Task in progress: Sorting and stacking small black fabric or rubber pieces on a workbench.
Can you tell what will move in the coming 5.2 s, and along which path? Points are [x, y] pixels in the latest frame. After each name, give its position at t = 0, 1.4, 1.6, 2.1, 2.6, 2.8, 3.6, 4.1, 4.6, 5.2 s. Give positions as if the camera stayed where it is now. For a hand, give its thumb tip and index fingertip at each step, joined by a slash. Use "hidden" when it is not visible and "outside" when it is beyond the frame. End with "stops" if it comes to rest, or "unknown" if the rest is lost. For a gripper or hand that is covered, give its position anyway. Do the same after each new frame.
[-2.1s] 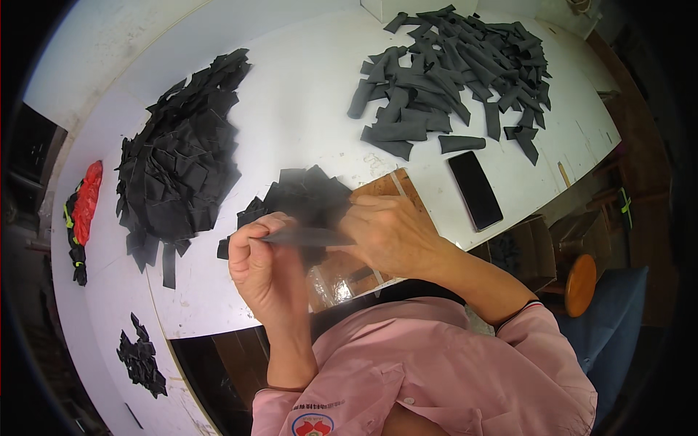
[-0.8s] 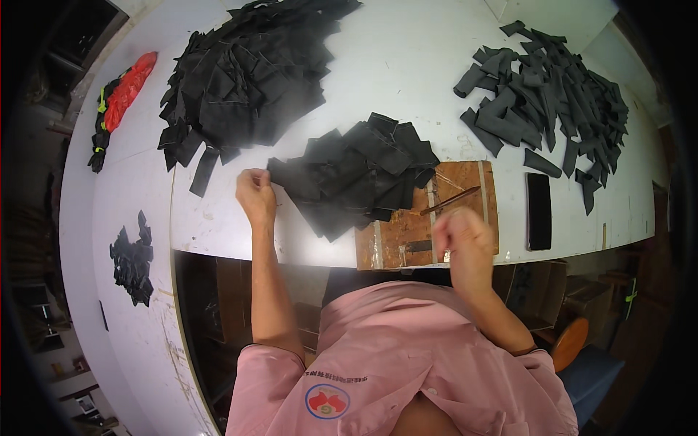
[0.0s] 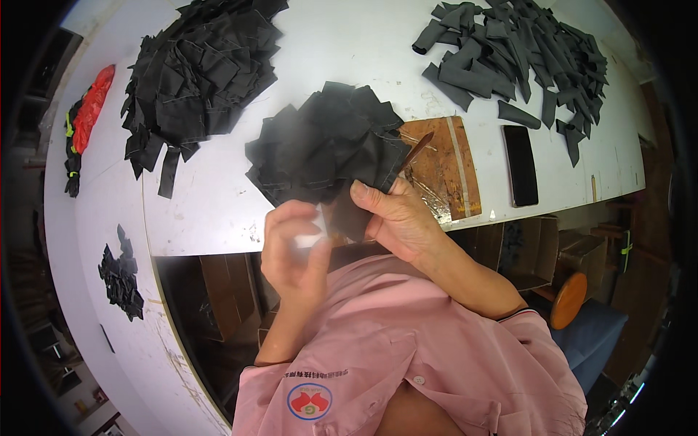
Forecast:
dark gray fabric sleeve: [347, 214] [333, 213] [337, 219] [333, 223] [383, 231] [406, 218] [403, 158] [396, 148] [413, 163] [397, 148]
left hand: [329, 238]/[315, 225] [318, 224]/[316, 220] [316, 221]/[308, 211] [318, 220]/[315, 206] [370, 246]/[359, 213] [389, 211]/[377, 197] [393, 157]/[377, 118] [376, 157]/[381, 146] [424, 165]/[419, 159] [333, 139]/[349, 138]
right hand: [357, 185]/[344, 172] [340, 234]/[346, 227] [345, 221]/[351, 214] [342, 225]/[339, 232] [387, 222]/[393, 227] [406, 208]/[418, 208] [398, 142]/[400, 162] [393, 177]/[415, 165] [403, 177]/[413, 173] [391, 176]/[414, 175]

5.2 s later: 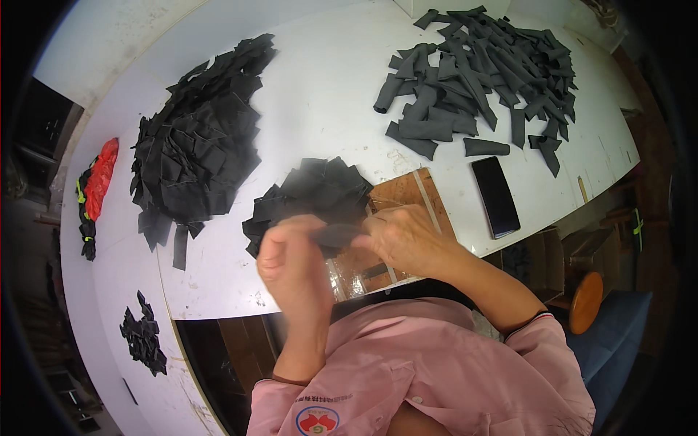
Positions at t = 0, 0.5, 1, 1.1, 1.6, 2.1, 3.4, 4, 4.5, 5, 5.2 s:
dark gray fabric sleeve: [336, 234] [352, 233] [364, 235] [356, 226] [404, 134] [436, 68] stops
dark gray fabric sleeve: hidden hidden hidden hidden [309, 173] [280, 192] [340, 334] [381, 315] [377, 283] [369, 259] [362, 257]
left hand: [289, 234]/[303, 229] [339, 232]/[335, 224] [343, 236]/[343, 229] [315, 215]/[322, 208] [305, 175]/[293, 174] [271, 183]/[269, 181] [328, 335]/[335, 325] [346, 307]/[355, 295] [358, 284]/[353, 283] [361, 268]/[353, 256] [345, 271]/[345, 257]
right hand: [355, 245]/[378, 238] [369, 243]/[375, 233] [374, 244]/[379, 232] [376, 239]/[384, 232] [437, 175]/[418, 190] [377, 260]/[370, 276] [349, 326]/[350, 312] [383, 303]/[385, 302] [374, 286]/[376, 266] [377, 264]/[377, 260] [369, 272]/[369, 280]

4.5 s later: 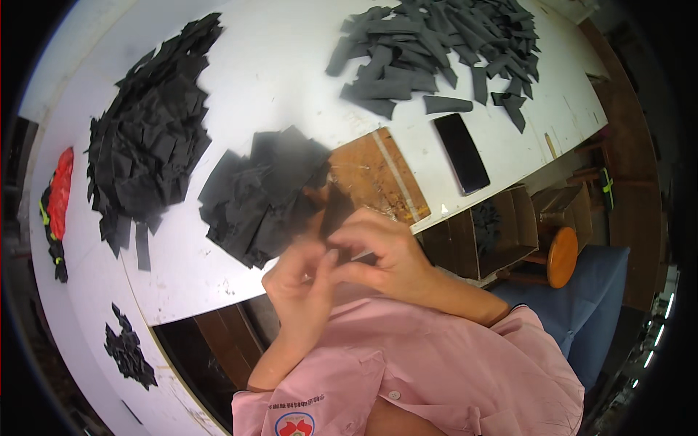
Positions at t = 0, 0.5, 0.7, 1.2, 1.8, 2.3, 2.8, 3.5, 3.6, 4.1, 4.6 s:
dark gray fabric sleeve: [347, 251] [335, 225] [327, 224] [336, 249] [294, 210] [321, 204] [313, 209] [307, 199] [319, 199] [282, 201] [302, 203]
left hand: [326, 255]/[321, 254] [327, 236]/[317, 224] [311, 242]/[308, 227] [338, 269]/[330, 238] [250, 210]/[276, 170] [307, 208]/[297, 181] [298, 208]/[299, 182] [309, 203]/[304, 188] [329, 195]/[325, 182] [248, 214]/[260, 200] [267, 200]/[274, 193]
right hand: [344, 255]/[343, 232] [345, 230]/[344, 226] [337, 240]/[338, 249] [342, 242]/[345, 244] [310, 176]/[320, 189] [314, 182]/[323, 197] [318, 192]/[323, 201] [320, 214]/[337, 200] [322, 213]/[336, 198] [318, 218]/[338, 201] [314, 219]/[341, 207]

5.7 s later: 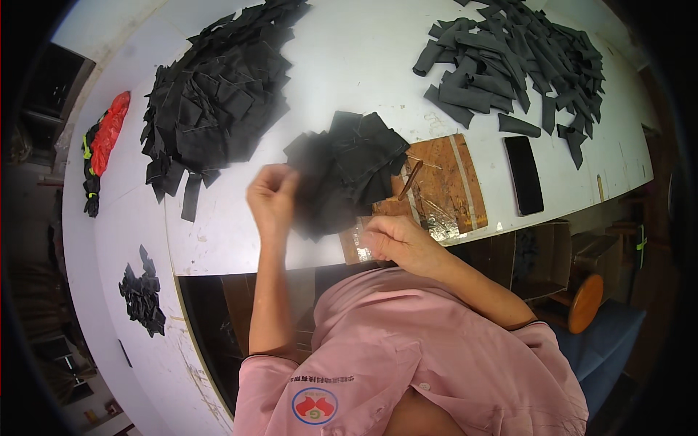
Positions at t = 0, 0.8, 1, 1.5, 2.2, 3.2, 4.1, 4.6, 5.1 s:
dark gray fabric sleeve: [310, 183] [388, 218] [394, 216] [383, 216] [360, 228] [370, 315] [403, 186] [394, 188] [385, 184]
left hand: [295, 171]/[293, 171] [371, 210]/[377, 211] [355, 236]/[364, 219] [367, 241]/[361, 230] [354, 234]/[351, 229] [353, 321]/[390, 276] [378, 178]/[392, 157] [384, 187]/[373, 160] [379, 189]/[376, 172]
right hand: [363, 238]/[364, 247] [390, 231]/[380, 230] [400, 213]/[386, 222] [388, 214]/[377, 223] [369, 233]/[369, 222] [383, 276]/[382, 279] [412, 179]/[412, 192] [400, 176]/[406, 187] [400, 204]/[419, 192]

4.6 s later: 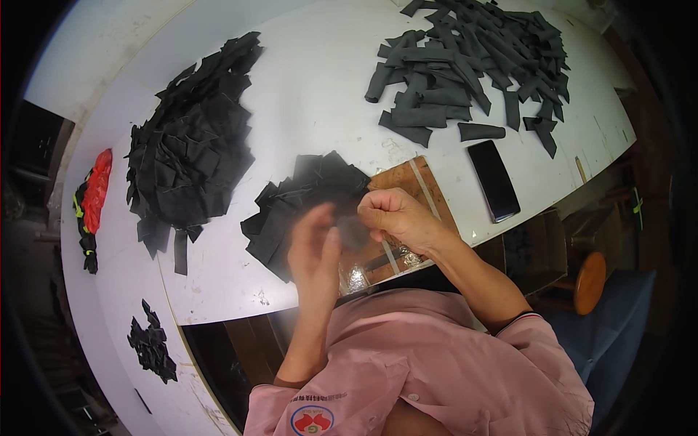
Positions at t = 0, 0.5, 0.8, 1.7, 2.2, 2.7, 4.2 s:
dark gray fabric sleeve: [351, 230] [338, 231] [376, 220] [341, 232] [347, 226] [350, 224] [355, 195]
left hand: [339, 232]/[327, 207] [326, 241]/[324, 223] [384, 238]/[379, 220] [310, 233]/[320, 219] [336, 228]/[337, 212] [338, 224]/[339, 212] [343, 218]/[338, 207]
right hand: [357, 216]/[364, 225] [359, 243]/[376, 228] [368, 239]/[377, 229] [354, 248]/[376, 237] [355, 245]/[375, 230] [351, 243]/[373, 232] [358, 237]/[375, 232]

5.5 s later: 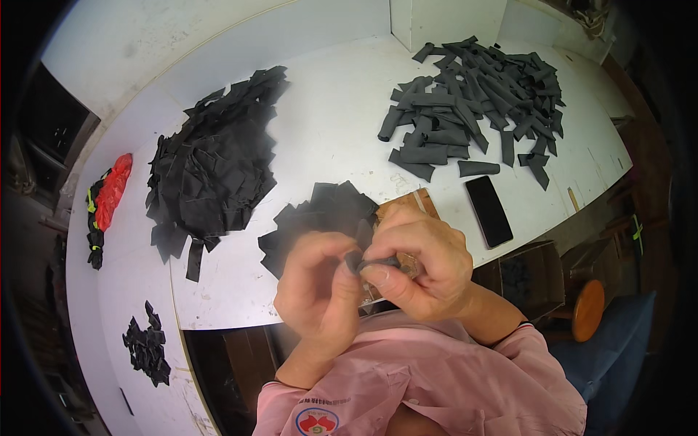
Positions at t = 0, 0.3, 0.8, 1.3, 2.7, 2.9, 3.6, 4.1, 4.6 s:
dark gray fabric sleeve: [363, 259] [388, 282] [368, 291] [387, 291] [397, 265] [396, 270] [397, 269] [384, 261] [391, 257]
left hand: [354, 258]/[346, 247] [364, 275]/[360, 267] [362, 255]/[357, 256] [358, 260]/[353, 257] [354, 250]/[360, 242] [354, 251]/[364, 244] [351, 250]/[368, 245] [352, 248]/[360, 245] [376, 256]/[367, 244]
right hand: [372, 264]/[381, 249] [393, 254]/[395, 244] [365, 258]/[376, 253] [380, 247]/[387, 243] [390, 224]/[390, 226] [391, 224]/[388, 229] [392, 223]/[384, 230] [391, 236]/[381, 236] [401, 233]/[393, 230]

